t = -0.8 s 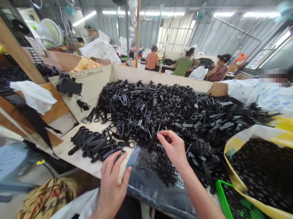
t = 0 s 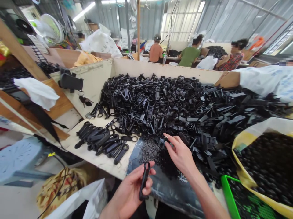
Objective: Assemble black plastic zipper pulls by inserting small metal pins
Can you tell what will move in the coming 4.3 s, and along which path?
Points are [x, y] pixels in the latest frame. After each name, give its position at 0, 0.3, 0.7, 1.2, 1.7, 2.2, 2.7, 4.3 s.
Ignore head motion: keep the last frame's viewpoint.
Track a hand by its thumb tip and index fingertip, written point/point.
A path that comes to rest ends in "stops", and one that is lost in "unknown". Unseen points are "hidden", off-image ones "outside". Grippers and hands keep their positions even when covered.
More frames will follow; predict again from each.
black plastic ring-ended pull: [145, 181] [149, 182] [153, 190] [154, 196] [153, 197] [157, 190] [157, 196] [160, 201]
black plastic mating half: hidden [168, 162] [169, 183] [172, 184] [168, 186] [166, 186] [160, 193] [162, 198]
left hand: [146, 167]/[153, 163] [151, 167]/[156, 164] [158, 173]/[161, 176] [159, 180]/[163, 179] [158, 182]/[162, 178] [163, 185]/[166, 180] [164, 191]/[167, 191] [162, 203]/[164, 190]
right hand: [166, 143]/[162, 136] [170, 162]/[167, 158] [164, 183]/[159, 171] [167, 185]/[163, 176] [165, 186]/[161, 178] [167, 189]/[162, 179] [166, 200]/[162, 193] unknown

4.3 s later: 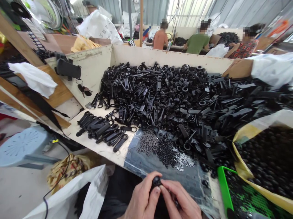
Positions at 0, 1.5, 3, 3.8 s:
black plastic ring-ended pull: [155, 185] [147, 177] [127, 163] hidden
black plastic mating half: [157, 182] [151, 173] hidden hidden
thin metal pin tool: hidden hidden [154, 126] [134, 130]
left hand: [157, 187]/[160, 176] [157, 185]/[156, 176] [138, 157]/[136, 164] unknown

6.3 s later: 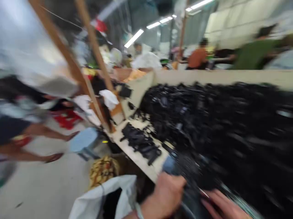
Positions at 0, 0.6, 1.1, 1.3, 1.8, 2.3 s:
black plastic ring-ended pull: hidden [181, 180] [172, 169] [167, 168] [163, 173] [158, 178]
thin metal pin tool: [204, 193] [216, 186] [197, 179] [198, 176] [200, 178] [193, 173]
left hand: [170, 175]/[168, 168] [180, 180]/[185, 182] [182, 167]/[179, 180] [178, 167]/[176, 173] [176, 172]/[172, 175] [173, 177]/[168, 179]
right hand: [199, 189]/[195, 185] [214, 190]/[210, 193] [201, 181]/[199, 186] [202, 179]/[198, 184] [200, 185]/[196, 186] [199, 184]/[194, 185]

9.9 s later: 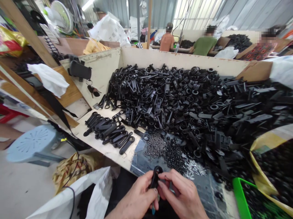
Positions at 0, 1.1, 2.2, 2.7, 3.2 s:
black plastic ring-ended pull: [155, 180] [151, 172] [151, 170] [153, 174] [129, 159]
thin metal pin tool: [162, 181] [158, 177] [155, 174] [158, 180] hidden
left hand: [158, 193]/[164, 183] [156, 171]/[156, 182] [154, 170]/[155, 179] [154, 176]/[158, 170] [135, 153]/[135, 156]
right hand: [162, 180]/[159, 179] [168, 189]/[156, 176] [167, 190]/[152, 174] [166, 183]/[157, 186] [172, 183]/[164, 178]

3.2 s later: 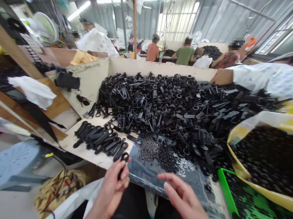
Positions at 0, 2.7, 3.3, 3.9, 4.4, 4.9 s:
black plastic ring-ended pull: [123, 165] [141, 155] [146, 157] [148, 163] [149, 176] [140, 163]
black plastic mating half: hidden [148, 161] [152, 164] [158, 166] [153, 174] hidden
left hand: [128, 159]/[129, 161] [140, 155]/[142, 146] [145, 155]/[147, 147] [152, 159]/[155, 157] [154, 183]/[157, 174] [137, 172]/[140, 178]

